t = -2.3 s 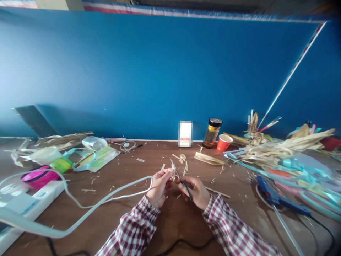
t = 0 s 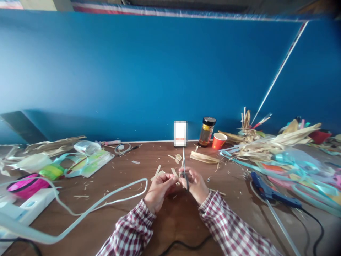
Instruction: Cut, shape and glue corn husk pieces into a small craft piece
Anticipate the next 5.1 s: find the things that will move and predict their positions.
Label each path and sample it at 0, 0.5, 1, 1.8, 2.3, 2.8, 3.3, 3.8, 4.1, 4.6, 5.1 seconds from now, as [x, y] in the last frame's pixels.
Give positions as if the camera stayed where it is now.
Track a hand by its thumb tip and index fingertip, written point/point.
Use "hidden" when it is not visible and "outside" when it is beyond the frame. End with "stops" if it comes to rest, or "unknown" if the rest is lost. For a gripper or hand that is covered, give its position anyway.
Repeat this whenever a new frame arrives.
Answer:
black-handled scissors: [185, 171] [185, 171] [186, 171] [182, 173] [176, 182] stops
trimmed corn husk piece: [175, 174] [175, 173] [176, 173] [172, 172] [164, 168] stops
left hand: [178, 177]/[175, 179] [178, 177]/[178, 179] [178, 177]/[176, 179] [174, 174]/[171, 178] [166, 169]/[165, 170] stops
right hand: [177, 181]/[180, 172] [177, 179]/[180, 172] [178, 179]/[180, 171] [175, 182]/[178, 176] [172, 189]/[170, 185] [171, 190]/[170, 186] stops

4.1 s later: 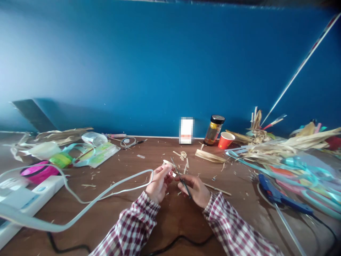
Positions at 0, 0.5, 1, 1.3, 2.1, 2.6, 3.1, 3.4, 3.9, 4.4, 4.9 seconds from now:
black-handled scissors: [181, 179] [181, 179] [181, 180] [181, 181] [181, 181] [181, 181] [182, 181] [184, 177] stops
left hand: [173, 166]/[172, 167] [172, 165]/[172, 167] [172, 165]/[171, 166] [171, 164]/[171, 166] [171, 165]/[170, 166] [171, 165]/[170, 166] [172, 164]/[170, 167] [172, 165]/[171, 166] [173, 165]/[172, 167] [165, 165]/[164, 164] [157, 167]/[160, 166]
right hand: [177, 186]/[175, 183] [176, 185]/[175, 182] [176, 185]/[174, 183] [175, 187]/[174, 184] [176, 186]/[175, 184] [176, 187]/[175, 184] [176, 186]/[176, 184] [179, 182]/[183, 174] [179, 181]/[183, 174] [184, 177]/[189, 173] [185, 185]/[187, 175]

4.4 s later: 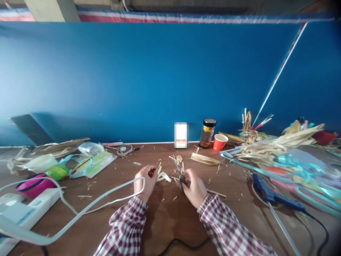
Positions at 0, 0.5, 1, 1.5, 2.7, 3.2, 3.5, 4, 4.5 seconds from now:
black-handled scissors: [181, 178] [180, 181] [176, 198] [174, 209] [174, 216] stops
leaf-shaped corn husk piece: hidden hidden [179, 184] [179, 184] [178, 181] [174, 181] [173, 182] [173, 181] [178, 177]
short corn husk strip: hidden hidden hidden hidden [161, 179] [175, 173] [176, 175] [174, 175] [172, 176]
left hand: [160, 171]/[159, 170] [153, 173]/[155, 172] [153, 171]/[152, 172] [158, 174]/[159, 171] [157, 173]/[158, 174] [176, 177]/[173, 178] [176, 180]/[173, 178] [178, 182]/[177, 177] [172, 176]/[173, 179]
right hand: [178, 182]/[183, 177] [180, 190]/[181, 180] [186, 206]/[180, 193] [184, 222]/[177, 202] [186, 179]/[184, 181] [181, 177]/[181, 177] [179, 179]/[181, 172] [180, 179]/[179, 178] [183, 177]/[180, 173]

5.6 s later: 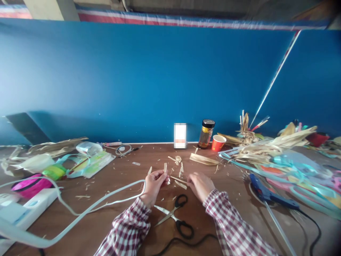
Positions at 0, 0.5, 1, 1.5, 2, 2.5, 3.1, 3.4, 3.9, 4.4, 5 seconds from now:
long thin wooden stick: [183, 181] [182, 174] [181, 180] [179, 181] [187, 176] [194, 172] [211, 182] stops
short corn husk strip: [166, 170] [171, 172] [176, 173] [177, 182] [180, 178] [175, 171] [156, 164] [161, 166] [174, 179] [175, 179] [176, 183]
left hand: [170, 172]/[169, 173] [175, 177]/[176, 178] [177, 178]/[177, 183] [181, 184]/[180, 188] [183, 184]/[180, 189] [174, 174]/[175, 181] [158, 166]/[156, 166] [162, 168]/[162, 168] [175, 180]/[177, 182] [176, 179]/[175, 180] [179, 180]/[179, 181]
right hand: [189, 182]/[189, 184] [185, 174]/[184, 176] [182, 180]/[179, 177] [179, 179]/[174, 180] [186, 172]/[181, 172] [195, 171]/[192, 172] [186, 182]/[185, 186] [183, 178]/[181, 181] [181, 178]/[183, 177] [182, 175]/[182, 175] [182, 174]/[183, 178]

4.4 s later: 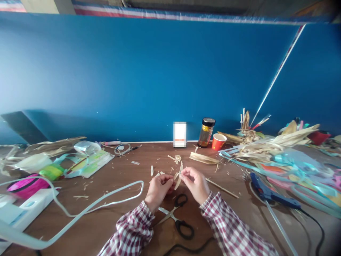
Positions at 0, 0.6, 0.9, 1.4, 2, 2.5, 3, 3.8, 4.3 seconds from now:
left hand: [176, 179]/[175, 179] [179, 180]/[179, 180] [181, 181]/[181, 183] [181, 182]/[179, 183] [181, 183]/[179, 185] [161, 170]/[162, 172] [155, 177]/[156, 180] [168, 182]/[168, 180] [166, 181]/[170, 181]

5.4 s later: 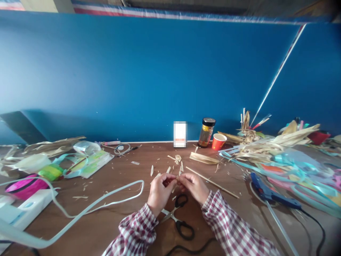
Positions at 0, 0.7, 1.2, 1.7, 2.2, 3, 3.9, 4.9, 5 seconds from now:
trimmed corn husk piece: hidden hidden hidden hidden hidden [159, 180] [170, 175] [162, 181] [162, 181]
left hand: [176, 179]/[176, 179] [179, 181]/[180, 182] [179, 181]/[180, 181] [179, 181]/[177, 176] [180, 184]/[177, 176] [157, 177]/[156, 178] [171, 174]/[169, 177] [162, 180]/[162, 183] [162, 181]/[162, 184]
right hand: [179, 177]/[176, 182] [179, 177]/[177, 170] [179, 178]/[175, 172] [178, 178]/[178, 183] [180, 176]/[180, 181] stops

